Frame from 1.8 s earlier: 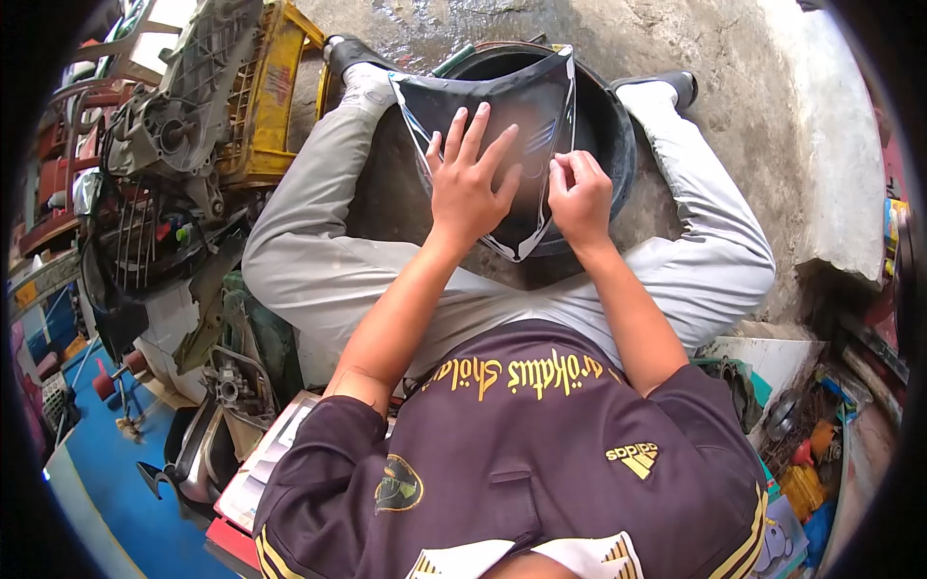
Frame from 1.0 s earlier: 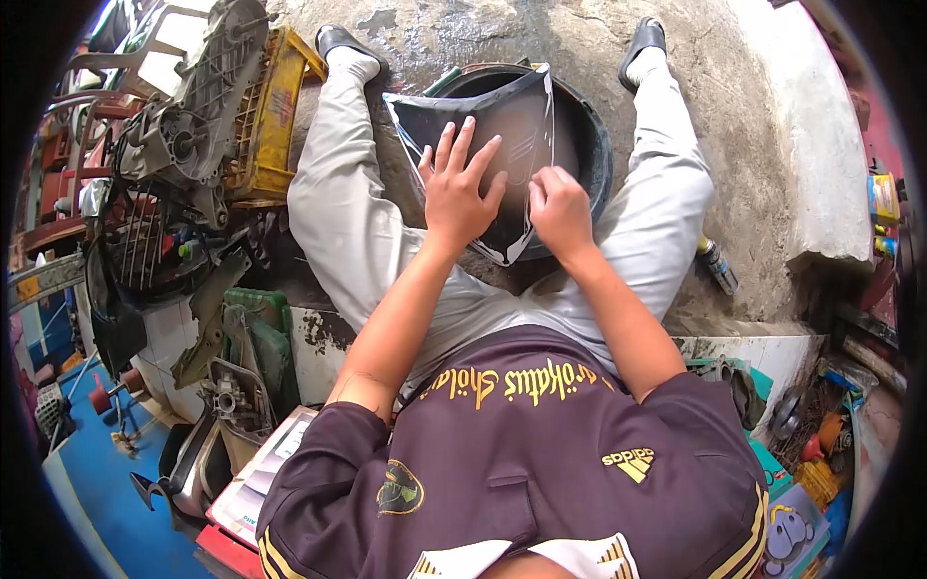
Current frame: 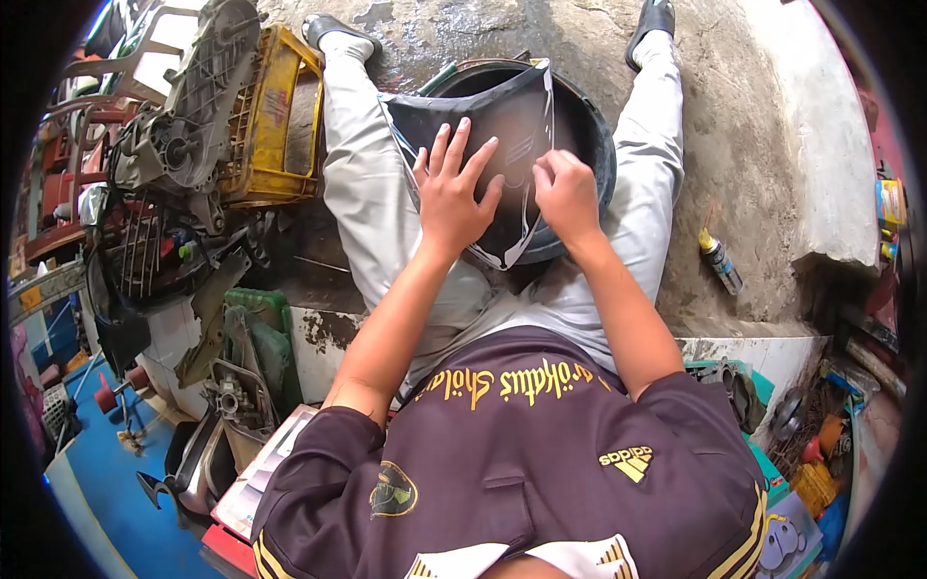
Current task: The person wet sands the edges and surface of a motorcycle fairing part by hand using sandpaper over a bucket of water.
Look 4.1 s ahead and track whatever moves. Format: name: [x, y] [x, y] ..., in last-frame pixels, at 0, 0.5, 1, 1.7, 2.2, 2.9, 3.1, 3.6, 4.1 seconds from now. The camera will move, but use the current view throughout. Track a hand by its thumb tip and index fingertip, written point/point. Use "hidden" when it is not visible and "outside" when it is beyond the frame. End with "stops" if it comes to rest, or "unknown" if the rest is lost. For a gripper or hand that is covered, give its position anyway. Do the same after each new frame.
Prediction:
right hand: [539, 166]/[541, 170] [542, 161]/[543, 162] [523, 245]/[528, 214] [529, 219]/[534, 182] [528, 222]/[533, 187] [545, 154]/[552, 118] [542, 157]/[546, 123] [545, 148]/[550, 114] [542, 194]/[543, 159]

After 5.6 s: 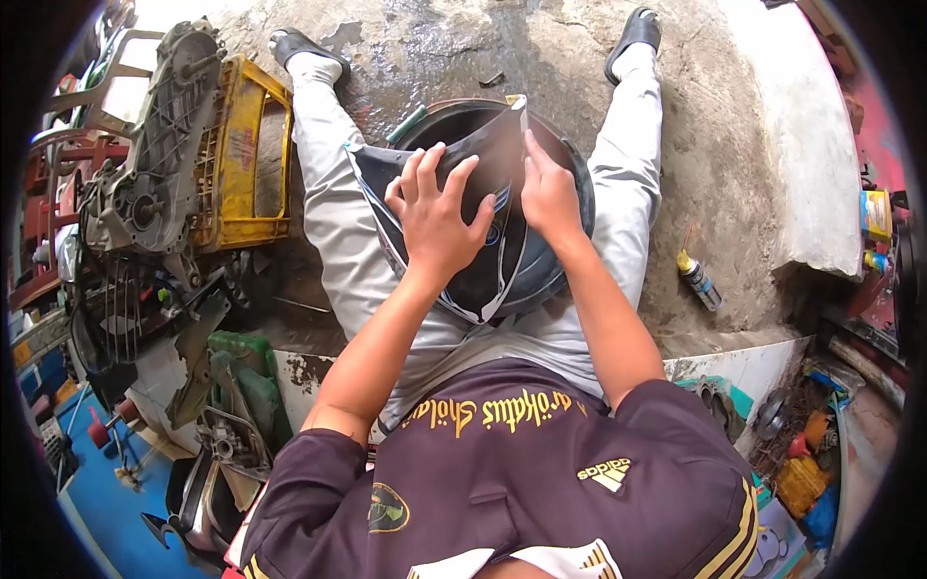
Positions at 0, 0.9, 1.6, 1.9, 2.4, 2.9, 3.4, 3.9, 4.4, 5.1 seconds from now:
small piece of sandpaper: hidden hidden hidden hidden hidden [527, 219] [511, 241] [517, 242] hidden hidden
right hand: [528, 156]/[528, 131] [531, 146]/[527, 121] [531, 173]/[533, 144] [524, 231]/[527, 184] [533, 248]/[517, 209] [525, 239]/[516, 215] [523, 261]/[509, 245] [531, 256]/[521, 242] [535, 265]/[514, 252] [536, 239]/[522, 219]

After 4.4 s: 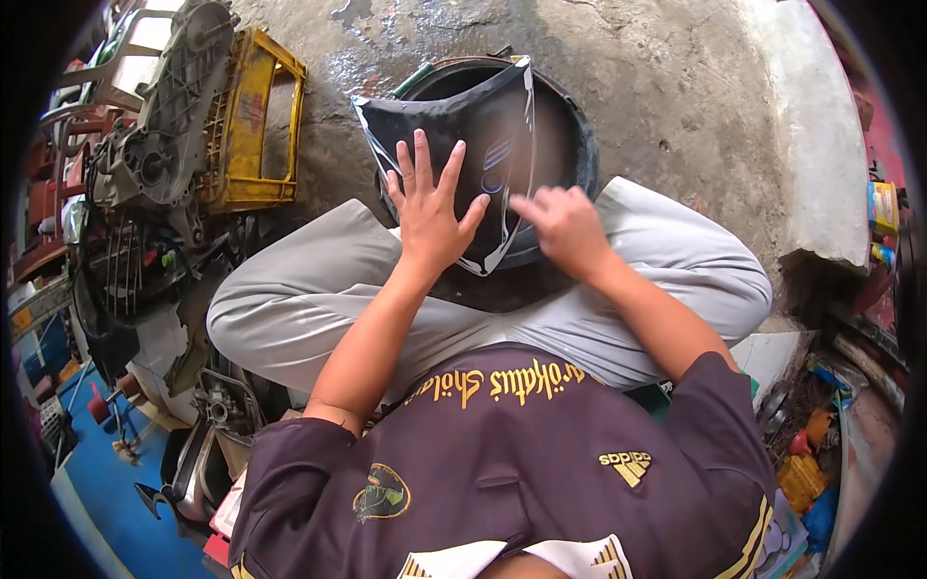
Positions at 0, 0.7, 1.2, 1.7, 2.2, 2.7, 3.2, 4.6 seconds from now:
right hand: [538, 218]/[517, 204] [539, 193]/[525, 172] [534, 216]/[515, 195] [523, 203]/[516, 190] [515, 205]/[527, 214] [514, 186]/[529, 186] [513, 206]/[524, 205] [510, 211]/[519, 212]

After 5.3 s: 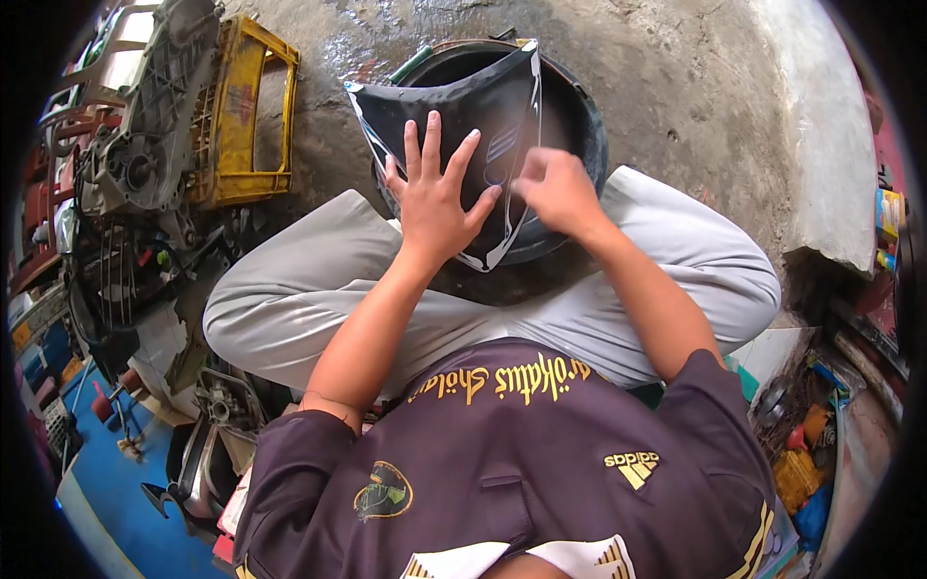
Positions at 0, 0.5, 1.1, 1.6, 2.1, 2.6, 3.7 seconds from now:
right hand: [517, 188]/[527, 189] [513, 205]/[524, 204] [519, 190]/[530, 192] [519, 185]/[532, 185] [515, 215]/[524, 211] [513, 207]/[527, 205] [518, 193]/[528, 191]

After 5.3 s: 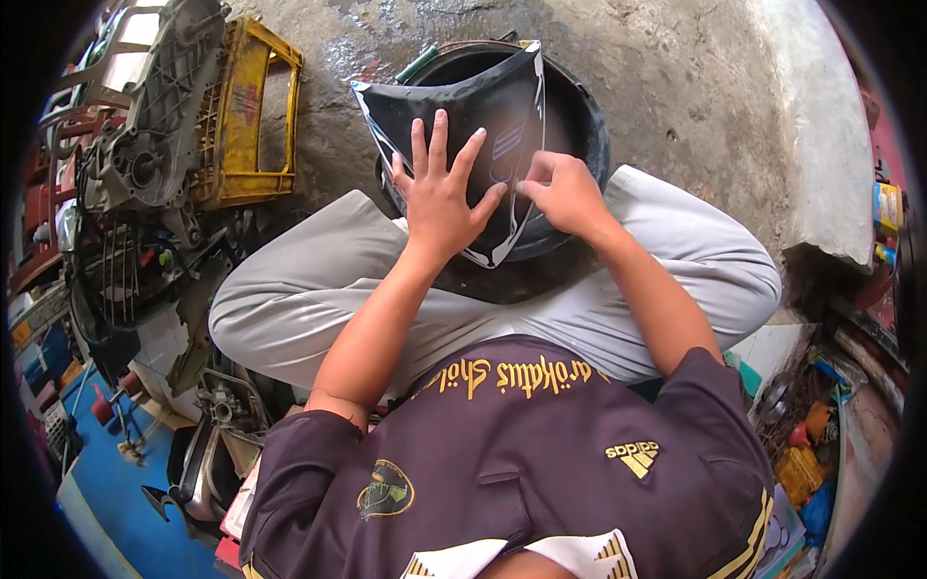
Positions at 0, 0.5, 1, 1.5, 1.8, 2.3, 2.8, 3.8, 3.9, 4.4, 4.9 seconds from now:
black motorcycle fairing panel: hidden hidden [467, 148] [467, 151] [468, 153] [468, 157] [467, 163] [474, 170] [471, 160] [472, 125] [471, 120]
right hand: [523, 197]/[534, 195] [523, 195]/[532, 193] [517, 219]/[527, 216] [524, 182]/[535, 184] [523, 186]/[535, 188] [517, 223]/[530, 221] [674, 206]/[681, 192] [615, 29]/[616, 28] [612, 28]/[604, 27] [553, 39]/[545, 37] [534, 42]/[531, 36]

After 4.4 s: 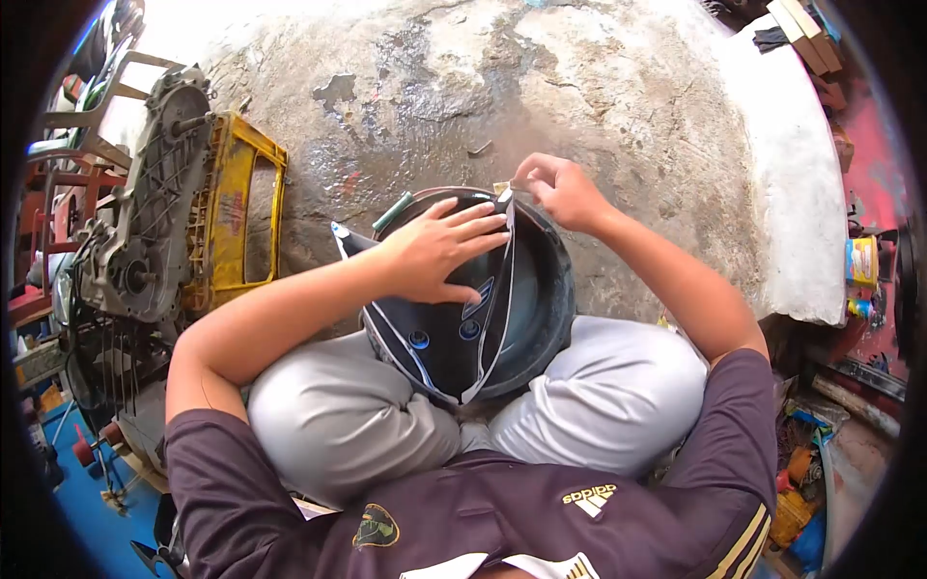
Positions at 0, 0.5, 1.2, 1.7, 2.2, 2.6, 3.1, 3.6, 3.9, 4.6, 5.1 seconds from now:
right hand: [525, 183]/[518, 181] [507, 185]/[505, 175] [510, 189]/[514, 192] [507, 183]/[511, 186] [511, 184]/[513, 188] [504, 182]/[510, 186] [508, 185]/[511, 189] stops

